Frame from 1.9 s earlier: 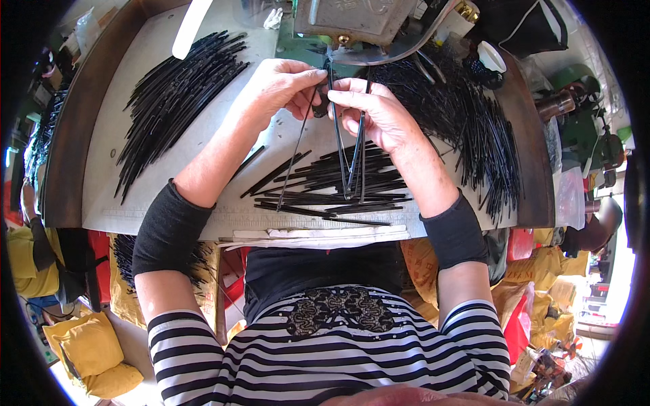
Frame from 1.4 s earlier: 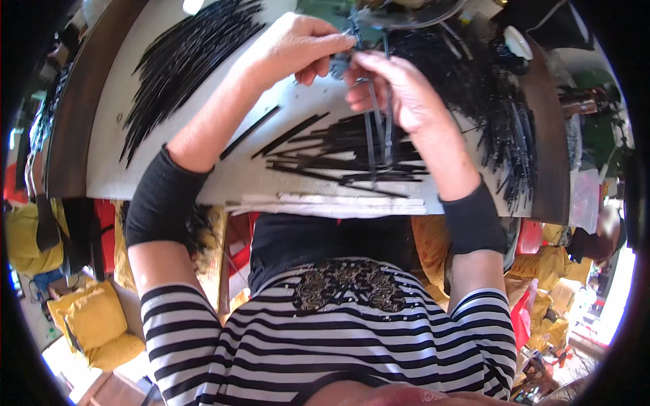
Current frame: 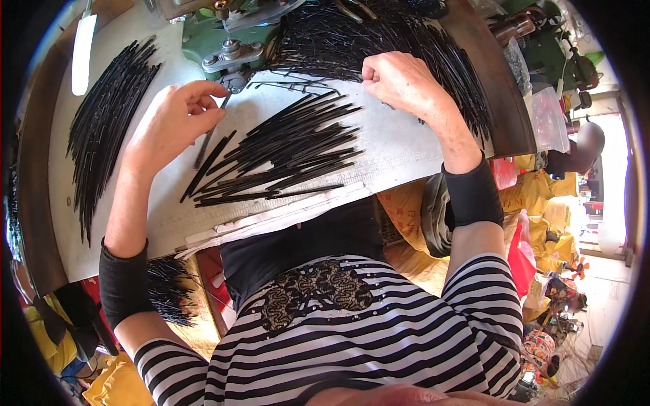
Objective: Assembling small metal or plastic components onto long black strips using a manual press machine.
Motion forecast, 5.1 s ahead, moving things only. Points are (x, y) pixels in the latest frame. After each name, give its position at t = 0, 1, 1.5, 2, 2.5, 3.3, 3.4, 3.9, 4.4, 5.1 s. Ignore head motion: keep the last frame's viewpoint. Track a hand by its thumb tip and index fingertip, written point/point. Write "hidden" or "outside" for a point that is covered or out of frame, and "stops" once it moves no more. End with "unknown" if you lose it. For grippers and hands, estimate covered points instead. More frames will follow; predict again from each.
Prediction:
short black strip: (211, 130) (205, 113) (210, 112) (215, 124) (228, 120) (231, 119) (232, 117) (223, 99) (202, 79) (218, 115)
thin black wire link: hidden (323, 58) (270, 68) (267, 82) (267, 82) (271, 79) (272, 77) (272, 68) (267, 66) (257, 75)
left hand: (221, 112)/(222, 99) (238, 84)/(232, 86) (243, 82)/(233, 89) (245, 91)/(239, 93) (235, 117)/(246, 94) (234, 131)/(247, 95) (236, 132)/(247, 95) (230, 110)/(237, 90) (225, 79)/(230, 71) (243, 89)/(241, 101)
right hand: (371, 82)/(374, 78) (317, 61)/(315, 55) (264, 70)/(266, 72) (254, 71)/(258, 82) (259, 75)/(266, 83) (261, 73)/(268, 79) (261, 74)/(268, 80) (263, 63)/(268, 73) (262, 65)/(264, 75) (257, 71)/(256, 79)

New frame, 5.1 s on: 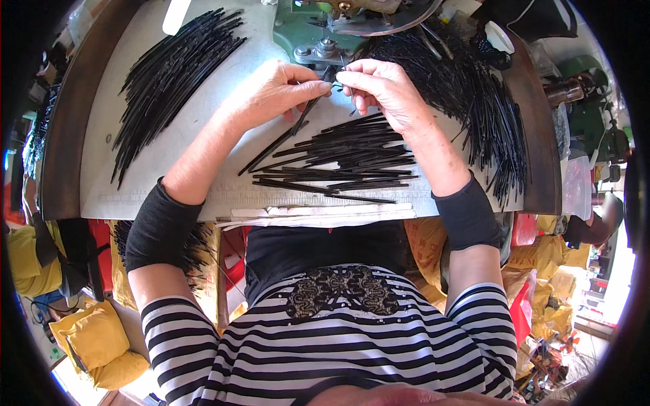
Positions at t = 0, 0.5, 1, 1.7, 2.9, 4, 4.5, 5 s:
short black strip: (310, 104) (297, 86) (292, 86) (293, 64) (292, 57) (364, 83) (340, 93) (352, 102)
thin black wire link: (343, 79) (339, 64) (334, 70) (337, 52) (331, 49) hidden hidden hidden
left hand: (328, 87)/(320, 98) (316, 67)/(319, 79) (318, 65)/(321, 75) (317, 45)/(323, 56) (310, 39)/(317, 50) (251, 78)/(248, 68) (158, 83)/(156, 76) (190, 56)/(187, 48)
right hand: (345, 75)/(340, 82) (342, 77)/(338, 82) (334, 83)/(332, 87) (340, 62)/(336, 67) (333, 59)/(331, 66) (395, 42)/(382, 40) (361, 40)/(347, 44) (375, 45)/(360, 45)

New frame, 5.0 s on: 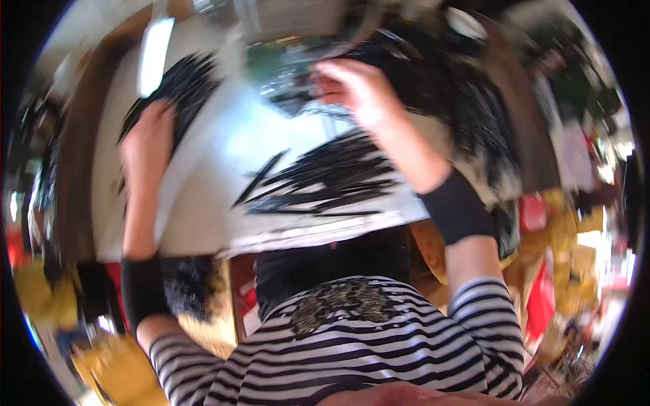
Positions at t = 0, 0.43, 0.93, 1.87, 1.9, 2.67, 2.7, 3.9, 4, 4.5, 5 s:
short black strip: (319, 125) (329, 132) (331, 140) (339, 130) (338, 130) (261, 129) (260, 127) hidden hidden hidden hidden
long black strip: hidden (218, 158) (243, 143) (241, 137) (241, 137) (279, 108) (280, 107) (284, 69) (288, 68) (296, 121) (318, 99)
left hand: (169, 110)/(165, 103) (250, 91)/(251, 86) (276, 83)/(278, 75) (280, 78)/(281, 88) (280, 79)/(281, 92) (284, 106)/(282, 118) (283, 106)/(282, 118) (263, 71)/(263, 87) (266, 72)/(266, 86) (278, 124)/(277, 127) (103, 292)/(104, 291)
right hand: (329, 66)/(317, 69) (310, 82)/(299, 89) (293, 104)/(288, 112) (298, 100)/(290, 109) (297, 101)/(289, 110) (305, 99)/(302, 101) (307, 97)/(303, 98) (332, 58)/(320, 58) (338, 56)/(331, 51) (307, 123)/(297, 113) (321, 109)/(315, 97)

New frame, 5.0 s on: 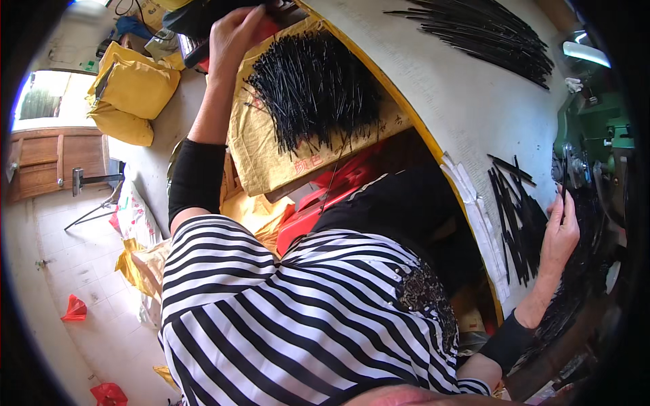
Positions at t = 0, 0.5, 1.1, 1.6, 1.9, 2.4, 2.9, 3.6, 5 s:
left hand: (262, 12)/(259, 13) (258, 89)/(260, 103) (257, 86)/(259, 92) (257, 93)/(259, 103) (267, 91)/(264, 97) (255, 84)/(256, 98) (284, 65)/(263, 83) (282, 70)/(268, 73) (278, 81)/(260, 86)

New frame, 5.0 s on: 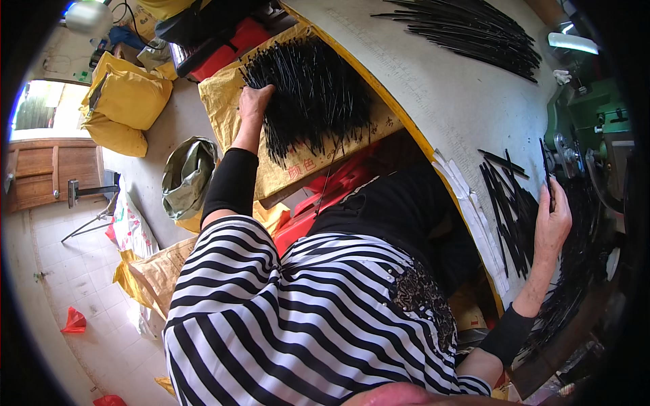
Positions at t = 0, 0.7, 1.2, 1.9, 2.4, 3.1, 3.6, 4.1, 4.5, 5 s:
bundle of long black ribs: (267, 101) (262, 102) (261, 103) (263, 103) (262, 105) (257, 110) (264, 112) (250, 118) (253, 116) (234, 111)
left hand: (270, 88)/(253, 94) (262, 87)/(253, 96) (257, 89)/(254, 97) (264, 99)/(274, 87) (264, 94)/(268, 94) (261, 89)/(258, 96) (275, 97)/(275, 102) (252, 96)/(250, 102) (260, 94)/(260, 103) (241, 79)/(236, 88)

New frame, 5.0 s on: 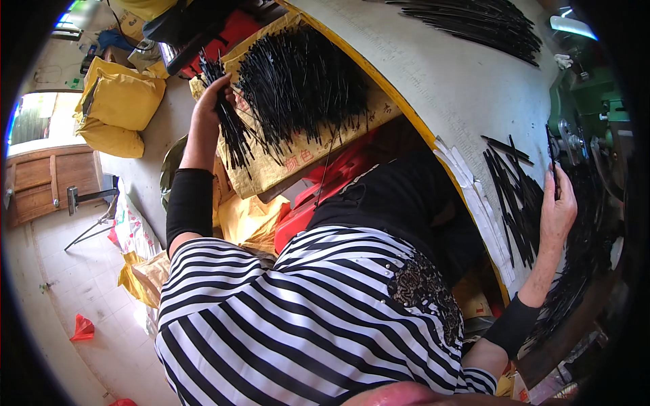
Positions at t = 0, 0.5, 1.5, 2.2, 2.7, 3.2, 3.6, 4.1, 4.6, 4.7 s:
long black strip: (555, 164) (551, 164) (547, 159) (545, 161) (546, 160) (546, 163) (547, 161) (547, 160) stops
bundle of long black ribs: (224, 107) (262, 23) outside outside outside outside outside outside (465, 14) (472, 42)
left hand: (230, 74)/(226, 83) outside unknown

